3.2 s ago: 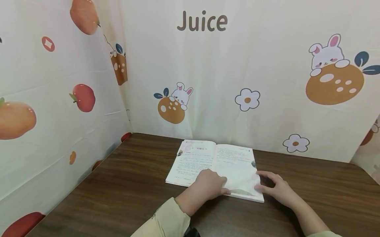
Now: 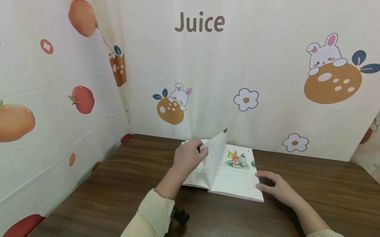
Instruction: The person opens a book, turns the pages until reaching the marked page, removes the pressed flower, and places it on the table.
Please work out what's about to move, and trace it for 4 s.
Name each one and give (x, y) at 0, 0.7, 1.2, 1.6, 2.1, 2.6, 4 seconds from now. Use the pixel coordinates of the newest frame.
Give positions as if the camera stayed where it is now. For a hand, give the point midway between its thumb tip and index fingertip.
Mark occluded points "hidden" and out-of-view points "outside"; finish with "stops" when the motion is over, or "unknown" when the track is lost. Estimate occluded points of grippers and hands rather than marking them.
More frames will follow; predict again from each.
left hand: (203, 152) (175, 160) (172, 168) (172, 170) (172, 173) (177, 169) (225, 191)

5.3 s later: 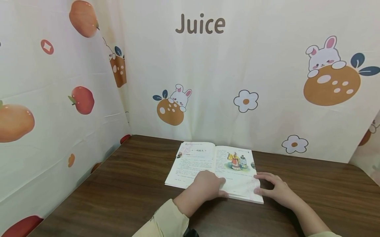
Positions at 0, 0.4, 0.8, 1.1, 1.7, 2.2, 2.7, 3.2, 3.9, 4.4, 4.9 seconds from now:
left hand: (224, 194) (224, 191) (222, 189) (221, 190) (230, 187) (232, 183) (233, 172) (212, 159) (185, 157) (173, 167) (170, 176)
right hand: (256, 185) (259, 176) (258, 180) stops

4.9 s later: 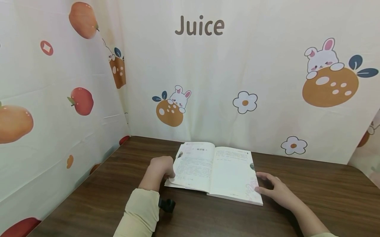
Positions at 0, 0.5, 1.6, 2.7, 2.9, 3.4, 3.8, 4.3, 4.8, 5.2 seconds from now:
left hand: (169, 177) (197, 173) (227, 194) (227, 197) (226, 197) (222, 195) (222, 192) (229, 190) (227, 172) (208, 156)

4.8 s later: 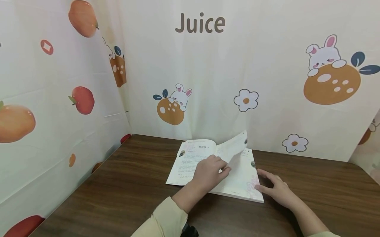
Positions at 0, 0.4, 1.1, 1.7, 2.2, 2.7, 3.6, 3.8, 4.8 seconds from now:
left hand: (228, 170) (210, 154) (180, 159) (173, 169) (174, 173) (215, 177) (228, 190) stops

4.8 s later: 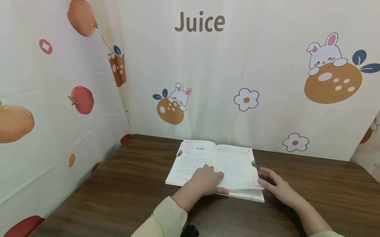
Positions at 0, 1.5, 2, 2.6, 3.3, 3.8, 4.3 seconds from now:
left hand: (225, 189) (209, 149) (189, 152) (173, 169) (177, 171) (214, 177) (213, 180)
right hand: (260, 176) (261, 175) (260, 175) (257, 183) stops

